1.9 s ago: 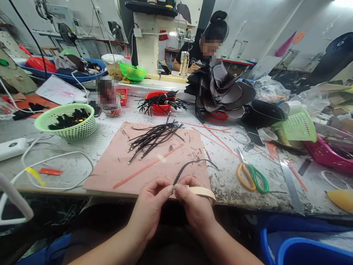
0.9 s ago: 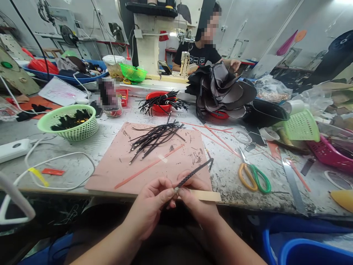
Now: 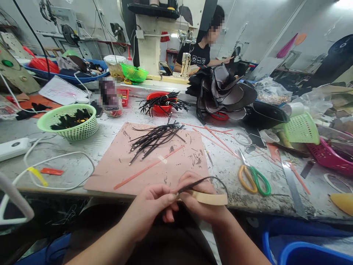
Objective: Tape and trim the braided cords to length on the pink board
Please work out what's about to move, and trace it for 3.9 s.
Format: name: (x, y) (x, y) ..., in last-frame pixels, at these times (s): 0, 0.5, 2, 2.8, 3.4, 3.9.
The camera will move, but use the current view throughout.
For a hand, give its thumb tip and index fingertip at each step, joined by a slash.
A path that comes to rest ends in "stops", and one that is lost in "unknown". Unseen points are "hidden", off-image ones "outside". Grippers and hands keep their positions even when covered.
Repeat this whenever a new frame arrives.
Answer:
roll of beige masking tape: (210, 198) (206, 205) (217, 157) stops
scissors with yellow and green handles: (251, 175) (251, 175) (219, 202) (187, 218) (175, 212) (182, 154)
black braided cord: (202, 180) (199, 183) (183, 158) (180, 159) (178, 154) (171, 166)
left hand: (180, 196)/(176, 203) (173, 192)/(175, 202) (168, 186)/(164, 193) (163, 188)/(160, 194) (154, 185)/(152, 189) (153, 183)/(154, 186)
right hand: (181, 195)/(175, 197) (177, 191)/(174, 192) (217, 209)/(209, 190) (193, 241)/(180, 215) (177, 227)/(170, 217) (190, 159)/(179, 149)

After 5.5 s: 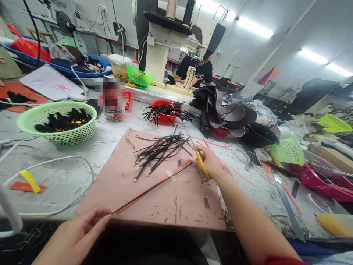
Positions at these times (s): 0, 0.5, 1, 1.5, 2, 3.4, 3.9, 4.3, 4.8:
roll of beige masking tape: (226, 172) (226, 172) (226, 172) (226, 172) (226, 172) (239, 208) (241, 215) (248, 223) (244, 221)
scissors with yellow and green handles: (199, 157) (197, 158) (203, 159) (202, 160) (266, 199) (295, 213) stops
black braided cord: (153, 188) (153, 192) (161, 189) (162, 189) (166, 177) (224, 183) (216, 183) (213, 179) (213, 180)
right hand: (197, 160)/(194, 149) (195, 159)/(194, 149) (196, 161)/(198, 153) (200, 162)/(202, 152) (268, 195)/(273, 192) (228, 205)/(224, 203) (210, 208)/(210, 210) (214, 214)/(213, 195) (209, 211)/(215, 196)

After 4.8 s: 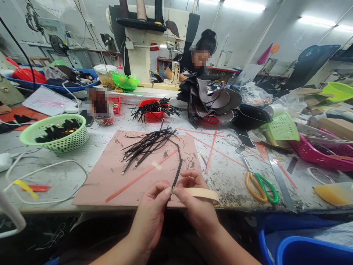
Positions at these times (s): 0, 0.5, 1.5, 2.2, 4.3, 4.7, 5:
roll of beige masking tape: (203, 194) (205, 196) (204, 196) (199, 194) (194, 150) stops
scissors with yellow and green handles: (258, 183) (258, 183) (258, 183) (258, 183) (255, 183) (183, 248) (174, 247)
black braided cord: (180, 164) (182, 164) (189, 178) (191, 179) (163, 170) (165, 175) (164, 175)
left hand: (171, 188)/(169, 193) (171, 193)/(172, 196) (169, 190)/(169, 195) (174, 198)/(172, 211) (152, 199)/(150, 207) (152, 203)/(151, 212) (150, 204)/(148, 214)
right hand: (175, 190)/(182, 177) (173, 191)/(175, 194) (174, 189)/(170, 189) (173, 197)/(168, 202) (242, 184)/(252, 170) (193, 263)/(182, 233) outside/(176, 237)

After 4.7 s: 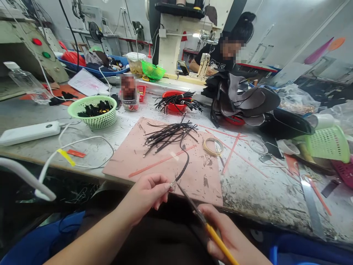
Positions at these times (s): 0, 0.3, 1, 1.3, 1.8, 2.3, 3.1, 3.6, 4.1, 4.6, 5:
scissors with yellow and green handles: (208, 227) (202, 224) (191, 208) (170, 164) (219, 179) (207, 166) (195, 140) (197, 141) (198, 142) (196, 143) (261, 185)
black braided cord: (186, 162) (186, 162) (185, 153) (164, 137) hidden hidden hidden hidden hidden hidden hidden
black braided cord: hidden hidden hidden hidden hidden hidden (155, 165) (162, 170) (166, 171) (163, 166) (167, 151)
left hand: (173, 184)/(170, 192) (171, 185)/(168, 193) (166, 170)/(164, 174) (151, 144)/(149, 147) (167, 152)/(167, 154) (182, 163)/(177, 164) (121, 183)/(122, 184) unknown
right hand: (206, 244)/(195, 218) (202, 246)/(189, 219) (187, 218)/(179, 203) (165, 170)/(166, 173) (214, 181)/(214, 178) (197, 173)/(201, 158) (197, 143)/(196, 134) (200, 145)/(202, 138) (198, 146)/(205, 141) (200, 146)/(207, 140) (261, 183)/(273, 184)

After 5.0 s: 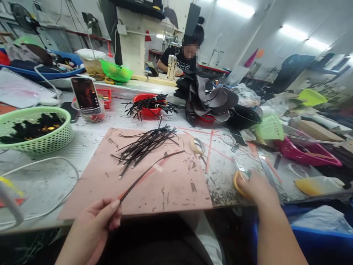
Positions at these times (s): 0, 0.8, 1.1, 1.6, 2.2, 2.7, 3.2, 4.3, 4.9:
roll of beige masking tape: (197, 146) (213, 182) (207, 215) (212, 206) (204, 205) (203, 205) (202, 199) (206, 203) (200, 199)
scissors with yellow and green handles: (241, 179) (252, 187) stops
black braided cord: (149, 169) (185, 164) (187, 174) (177, 171) (178, 169) (175, 162) (187, 172) (191, 181) (191, 183)
left hand: (122, 202)/(116, 209) (172, 184)/(172, 185) (181, 195)/(179, 201) (164, 193)/(161, 192) (167, 193)/(163, 200) (167, 195)/(165, 200) (170, 193)/(163, 201) (175, 202)/(173, 210) (169, 206)/(168, 219)
right hand: (240, 176)/(247, 173) (196, 178)/(202, 181) (183, 202)/(188, 202) (179, 191)/(179, 194) (172, 195)/(179, 193) (169, 193)/(177, 192) (172, 196)/(169, 192) (171, 199)/(171, 203) (175, 192)/(168, 196)

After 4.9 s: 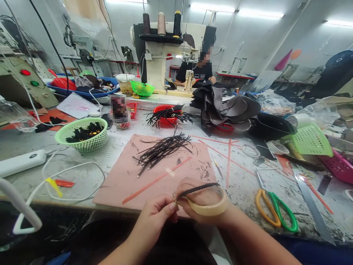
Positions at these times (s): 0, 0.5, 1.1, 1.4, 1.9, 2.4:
roll of beige masking tape: (206, 201) (221, 157) (219, 162) stops
scissors with yellow and green handles: (271, 204) (271, 204) (266, 196) (262, 210) (201, 235) hidden
black braided cord: (201, 187) (196, 168) (192, 190) (191, 188) (183, 188) (183, 194)
left hand: (178, 203)/(176, 216) (176, 197)/(174, 206) (172, 199)/(170, 209) (171, 197)/(169, 206) (166, 198)/(163, 206) (164, 203)/(161, 209)
right hand: (185, 194)/(178, 196) (209, 159)/(215, 165) (266, 199)/(268, 188) (255, 204)/(249, 191) (211, 256)/(185, 230) unknown

